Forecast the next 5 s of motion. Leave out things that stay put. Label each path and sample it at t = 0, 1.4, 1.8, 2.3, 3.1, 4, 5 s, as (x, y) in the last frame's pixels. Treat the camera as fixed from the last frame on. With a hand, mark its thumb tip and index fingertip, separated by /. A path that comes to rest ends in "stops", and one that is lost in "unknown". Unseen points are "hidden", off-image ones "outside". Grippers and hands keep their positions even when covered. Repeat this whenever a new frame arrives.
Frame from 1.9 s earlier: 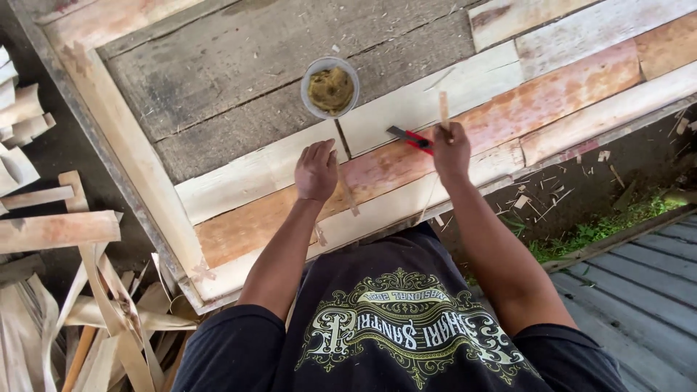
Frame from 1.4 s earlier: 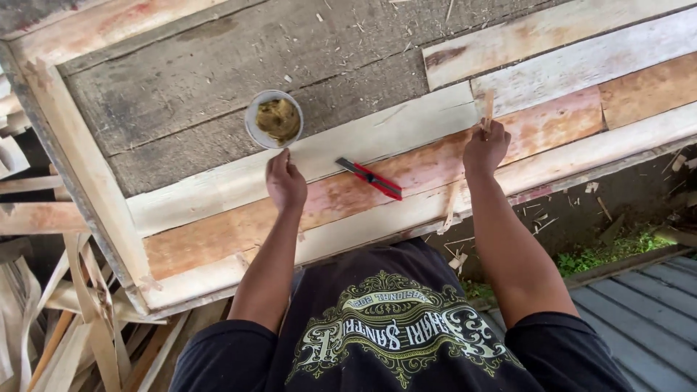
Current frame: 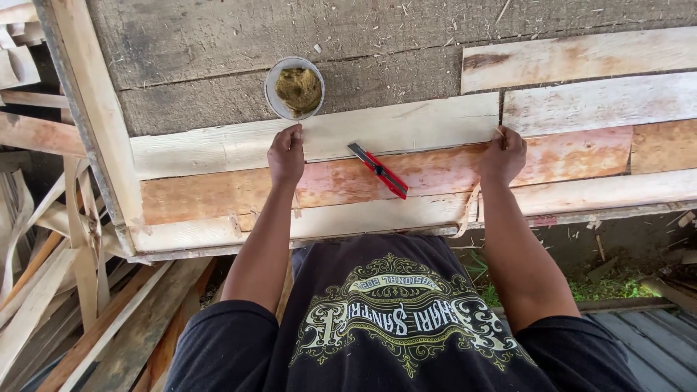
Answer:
perforated brown paper tape strip: (479, 180) (460, 147) (458, 145) (464, 148) (460, 146) (459, 144) (492, 132)
left hand: (297, 133)/(300, 127) (341, 183)/(334, 158) (342, 183)/(337, 160) (343, 182)/(336, 159) (344, 184)/(336, 159) (342, 184)/(335, 160) (348, 182)/(335, 148)
right hand: (498, 134)/(500, 129) (462, 152)/(464, 151) (458, 153)/(461, 153) (465, 153)/(467, 151) (461, 153)/(462, 151) (460, 152)/(462, 150) (486, 138)/(500, 127)

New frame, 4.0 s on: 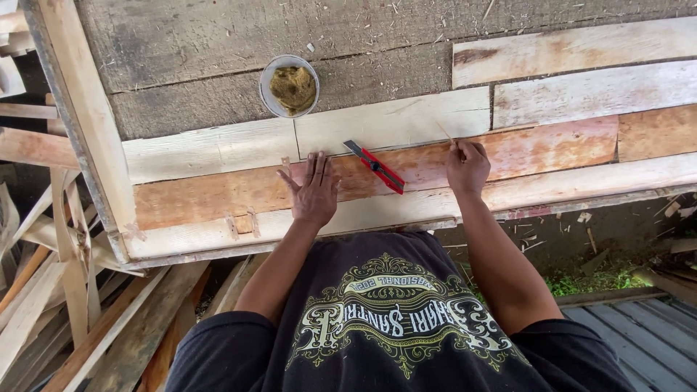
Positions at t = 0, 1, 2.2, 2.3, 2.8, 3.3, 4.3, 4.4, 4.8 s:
perforated brown paper tape strip: (451, 139) (483, 126) (483, 126) (483, 126) (445, 141) (446, 140) (448, 141) (448, 141) (444, 134)
right hand: (453, 147)/(454, 145) (477, 132)/(490, 121) (476, 133)/(491, 121) (476, 134)/(491, 121) (450, 150)/(451, 141) (450, 151)/(452, 147) stops

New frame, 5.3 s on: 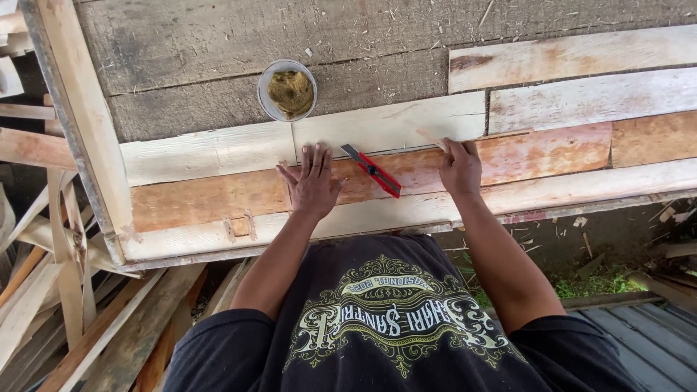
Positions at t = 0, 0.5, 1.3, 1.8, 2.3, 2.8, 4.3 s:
perforated brown paper tape strip: (438, 142) (438, 141) (437, 140) (438, 141) (436, 142) (411, 145) (273, 167)
left hand: (341, 181)/(329, 150) (341, 182)/(329, 150) (342, 182)/(329, 149) (340, 182)/(328, 149) (338, 184)/(327, 149) (335, 180)/(326, 150) (255, 143)/(263, 147)
right hand: (446, 153)/(443, 143) (447, 153)/(444, 143) (447, 151)/(444, 142) (447, 152)/(444, 144) (443, 153)/(439, 138) (426, 153)/(420, 133) (285, 190)/(282, 200)

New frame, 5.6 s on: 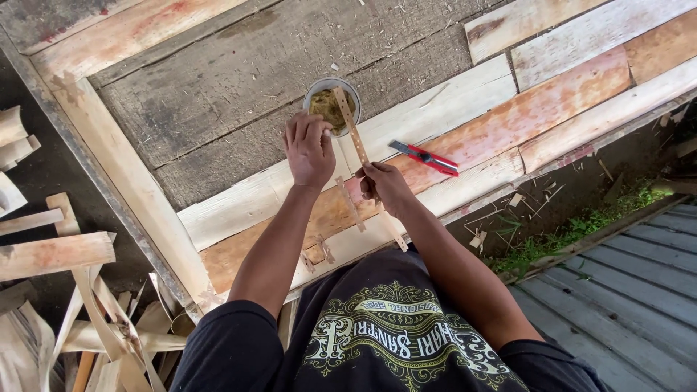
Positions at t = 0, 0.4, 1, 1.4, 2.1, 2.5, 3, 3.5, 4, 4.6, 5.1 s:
perforated brown paper tape strip: (357, 144) (357, 140) (357, 142) (369, 158) (359, 197) (361, 197) (361, 199) (361, 199) (371, 200) (402, 219) (360, 157)
left hand: (323, 131)/(327, 132) (326, 126)/(338, 112) (332, 146)/(350, 104) (330, 145)/(349, 105) (334, 180)/(344, 165) (348, 187)/(353, 167) (361, 212)/(362, 178) (360, 210)/(360, 177) (356, 221)/(360, 178) (353, 227)/(362, 182) (357, 221)/(357, 180)
right hand: (365, 163)/(359, 174) (365, 161)/(358, 172) (362, 155)/(356, 167) (378, 177)/(373, 191) (376, 217)/(369, 228) (375, 217)/(368, 228) (375, 217)/(368, 228) (375, 216)/(368, 228) (381, 212)/(379, 224) (400, 197)/(407, 198) (364, 160)/(370, 166)

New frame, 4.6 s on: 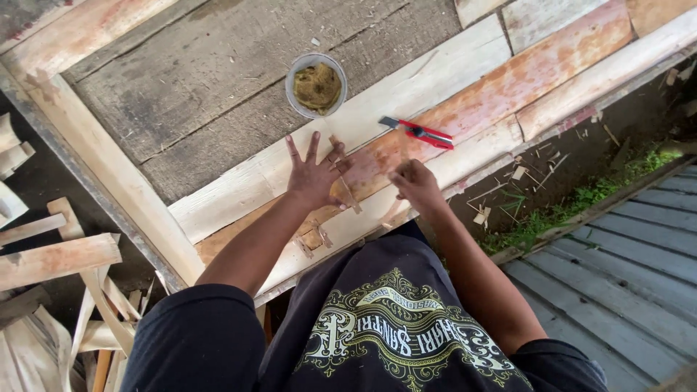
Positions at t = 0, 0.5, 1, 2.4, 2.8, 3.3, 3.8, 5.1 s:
perforated brown paper tape strip: (394, 196) (347, 135) (349, 130) (480, 139) (563, 92) (628, 44) (638, 19) (641, 30)
clear plastic cup with yellow-brown sponge: (316, 86) (316, 86) (316, 86) (315, 80) (420, 40) (431, 23) stops
left hand: (345, 207)/(351, 161) (348, 201)/(345, 159) (343, 204)/(347, 163) (323, 106)/(314, 108) (420, 70)/(414, 71) (548, 84)/(543, 56) (562, 80)/(555, 47) (551, 53)/(551, 60)
right hand: (390, 174)/(398, 174) (351, 138)/(359, 143) (353, 143)/(361, 142) (470, 153)/(465, 158) (550, 105)/(543, 112) (614, 58)/(615, 56) (639, 29)/(640, 21) (641, 39)/(636, 28)

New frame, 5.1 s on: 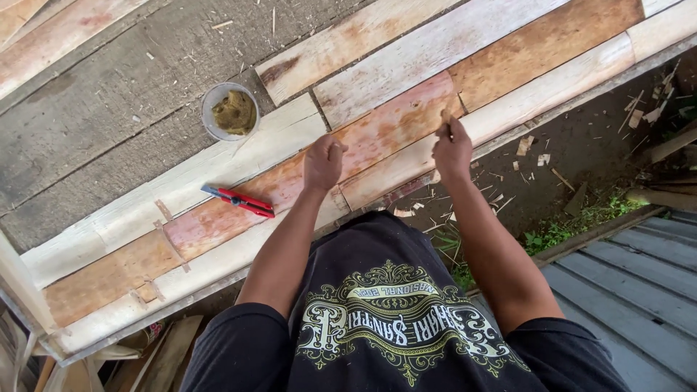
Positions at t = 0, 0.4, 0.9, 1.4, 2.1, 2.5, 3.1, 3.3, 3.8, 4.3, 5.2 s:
perforated brown paper tape strip: (445, 120) (348, 140) (373, 180) (360, 187) (358, 181) (358, 181) (307, 190) (289, 162) (231, 143) (231, 132) (255, 170)
left hand: (343, 143)/(349, 148) (296, 158)/(305, 178) (333, 213)/(337, 186) (331, 214)/(338, 185) (332, 214)/(342, 188) (331, 213)/(343, 187) (305, 176)/(304, 164) (290, 170)/(279, 155) (214, 129)/(196, 118) (220, 165)/(232, 127) (216, 149)/(236, 121)
right hand: (444, 129)/(444, 117) (351, 157)/(348, 151) (356, 202)/(369, 199) (350, 208)/(366, 201) (350, 208)/(368, 199) (349, 209)/(368, 198) (313, 185)/(310, 182) (291, 188)/(303, 182) (256, 173)/(260, 181) (250, 163)/(255, 172) (277, 196)/(278, 206)

